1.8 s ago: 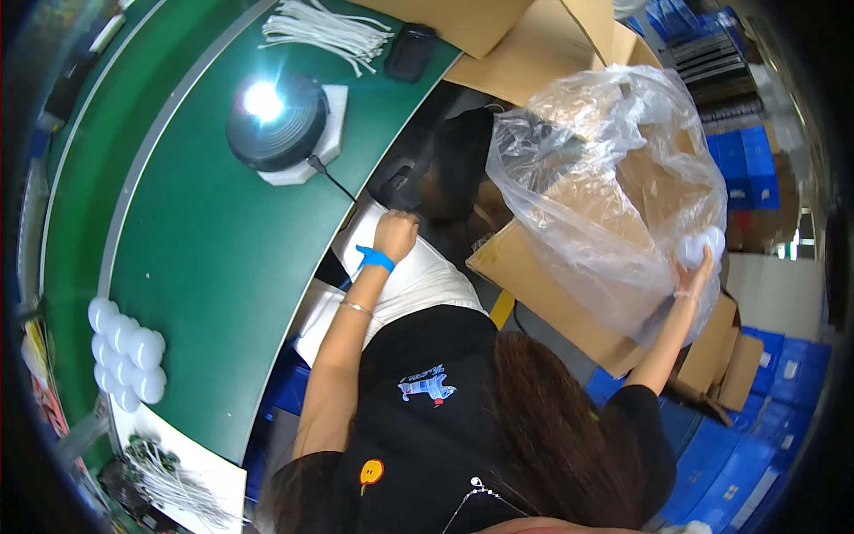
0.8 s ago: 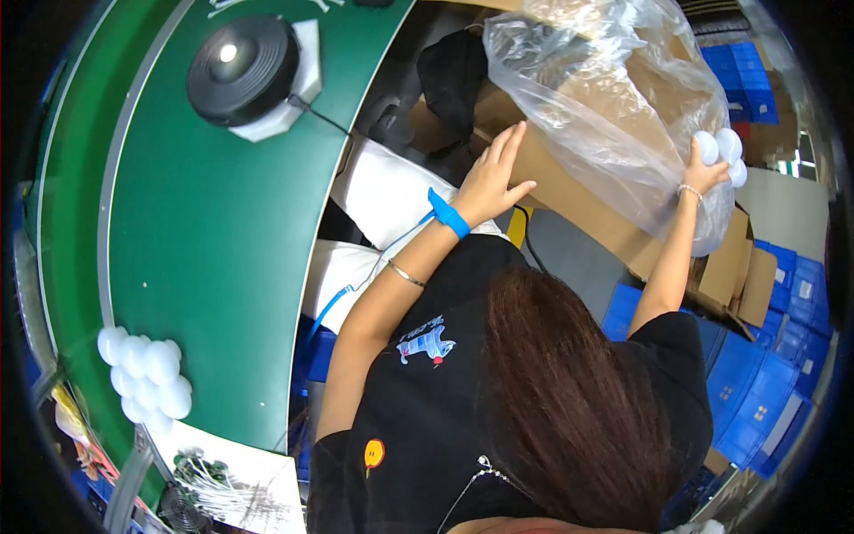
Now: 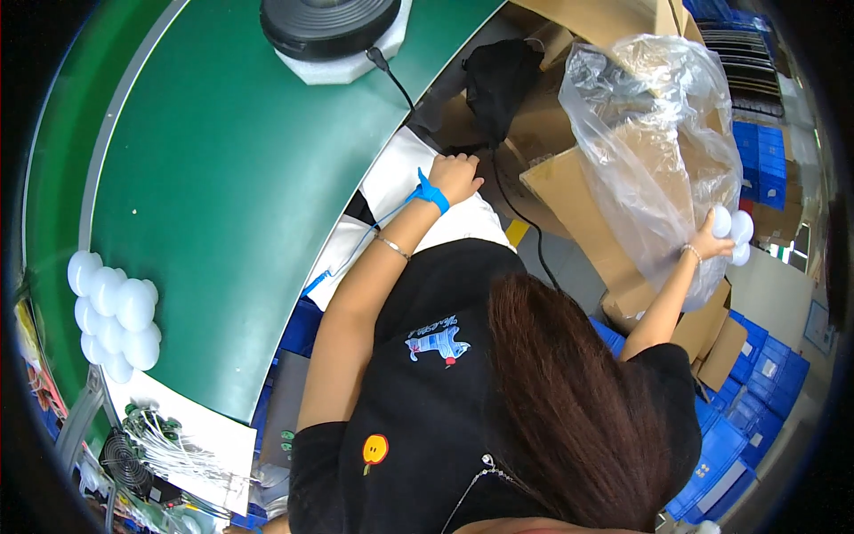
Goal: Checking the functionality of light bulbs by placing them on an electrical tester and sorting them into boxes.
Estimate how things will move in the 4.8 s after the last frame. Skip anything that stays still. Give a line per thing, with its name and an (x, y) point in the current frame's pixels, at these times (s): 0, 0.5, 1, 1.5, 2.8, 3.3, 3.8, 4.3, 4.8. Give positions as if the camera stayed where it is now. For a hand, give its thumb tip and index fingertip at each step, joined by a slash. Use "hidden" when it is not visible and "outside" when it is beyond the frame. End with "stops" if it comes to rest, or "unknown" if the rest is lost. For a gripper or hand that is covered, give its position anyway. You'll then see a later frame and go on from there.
white plastic bulb globe: hidden hidden hidden hidden (250, 75) (217, 164) (242, 150) outside outside
white plastic bulb globe: (719, 220) (716, 233) (710, 236) (708, 235) (304, 213) (251, 211) (256, 218) (270, 193) (258, 194)
white plastic bulb globe: hidden hidden hidden hidden (226, 187) (151, 187) (145, 132) stops
left hand: (478, 182)/(473, 162) (493, 119)/(474, 93) (506, 105)/(480, 79) (473, 130)/(456, 113) (416, 286)/(406, 273) (259, 206)/(183, 153) (265, 208)/(218, 180) (294, 218)/(244, 169) (284, 218)/(231, 170)
right hand: (708, 206)/(726, 237) (705, 221)/(721, 243) (703, 227)/(722, 245) (700, 225)/(719, 244) (325, 232)/(263, 171) (268, 239)/(203, 202) (256, 179)/(229, 115) outside outside

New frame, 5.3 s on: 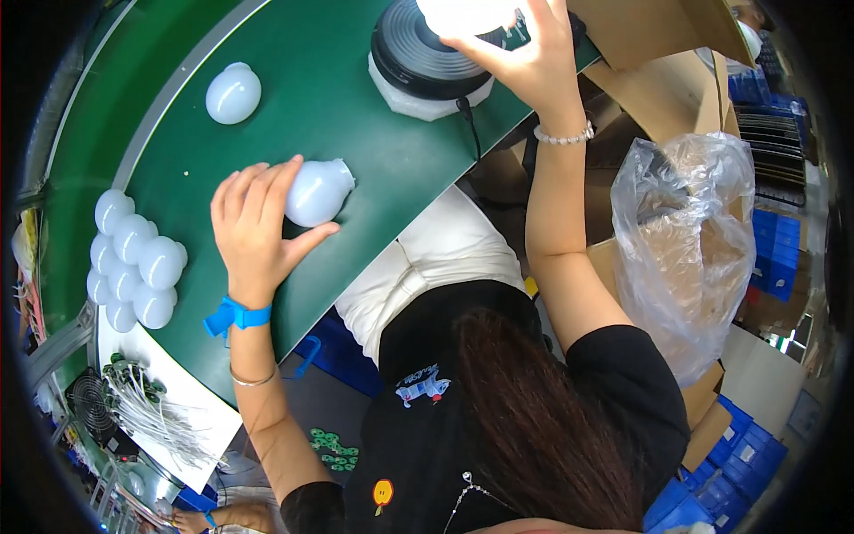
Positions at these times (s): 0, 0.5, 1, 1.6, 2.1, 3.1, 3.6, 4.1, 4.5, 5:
white plastic bulb globe: (467, 11) (471, 6) (465, 11) (446, 12) (477, 24) (477, 26) (469, 28) (458, 4) (457, 3) outside
right hand: (457, 35)/outside (442, 22)/outside outside (428, 23)/outside (474, 39)/outside (436, 3)/outside (469, 34)/outside (433, 19)/outside (459, 41)/outside (445, 5)/outside

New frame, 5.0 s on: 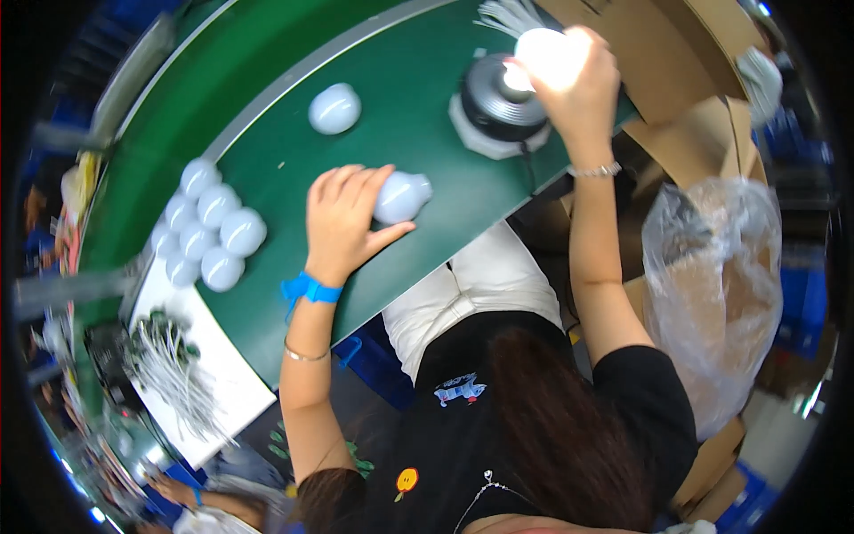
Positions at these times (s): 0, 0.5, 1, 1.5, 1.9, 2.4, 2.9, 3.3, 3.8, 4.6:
white plastic bulb globe: (547, 57) (269, 157) (234, 152) (225, 160) stops
white plastic bulb globe: (400, 196) (419, 208) (422, 207) (396, 189) (400, 189) (560, 73) (549, 66) (542, 88) (531, 74) (543, 72)
white plastic bulb globe: hidden (350, 191) (351, 189) (352, 192) (352, 195) (333, 191) (321, 190) (326, 191) (320, 195) (320, 194)
left hand: (413, 224)/(390, 170) (432, 237)/(409, 184) (435, 236)/(414, 178) (409, 215)/(389, 164) (376, 195)/(356, 161) (350, 185)/(334, 153) (326, 182)/(311, 150) (337, 185)/(324, 153) (326, 185)/(314, 154) (330, 188)/(316, 154)
right hand: (516, 66)/(572, 31) (293, 167)/(250, 143) (252, 168)/(221, 137) (379, 120)/(365, 89) (405, 222)/(387, 165) (548, 93)/(574, 45) (539, 89)/(556, 40) (539, 94)/(565, 57) (518, 85)/(547, 29) (539, 93)/(554, 50)

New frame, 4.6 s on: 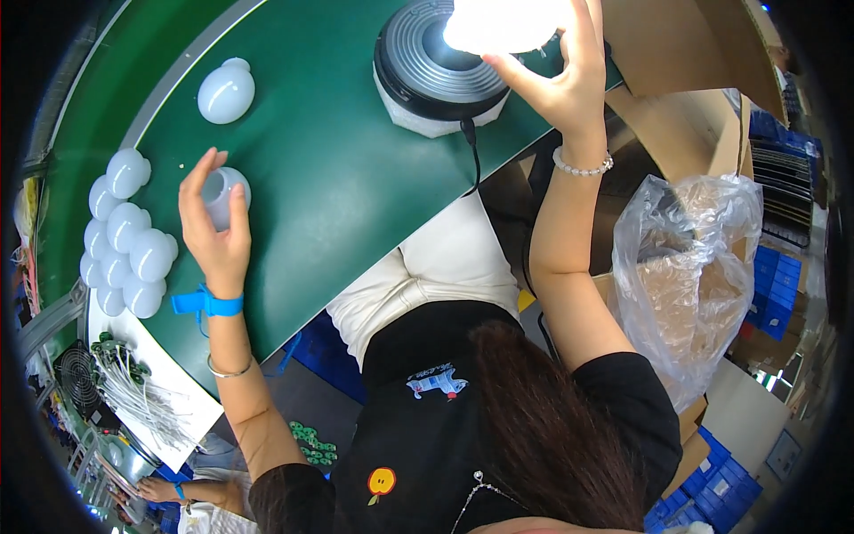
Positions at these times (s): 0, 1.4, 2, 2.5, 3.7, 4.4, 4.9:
white plastic bulb globe: (504, 21) (516, 17) (510, 5) (491, 2) (153, 189) (147, 193) (147, 193)
white plastic bulb globe: (223, 196) (225, 196) (227, 195) (228, 194) (315, 178) (288, 166) (523, 28)
right hand: (496, 50)/outside (484, 52)/outside (457, 34)/outside (453, 44)/(500, 16) (187, 191)/(141, 163) (286, 214)/(285, 118) (492, 71)/(529, 25)

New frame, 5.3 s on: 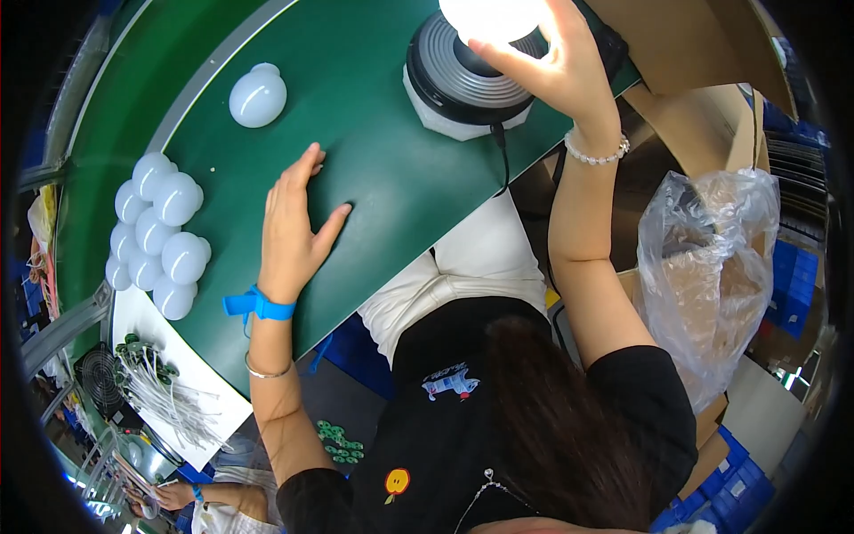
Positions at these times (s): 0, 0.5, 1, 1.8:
white plastic bulb globe: (491, 13) (517, 31) (535, 32) (498, 23)
right hand: (476, 35)/outside (498, 69)/outside (506, 56)/outside (470, 50)/outside

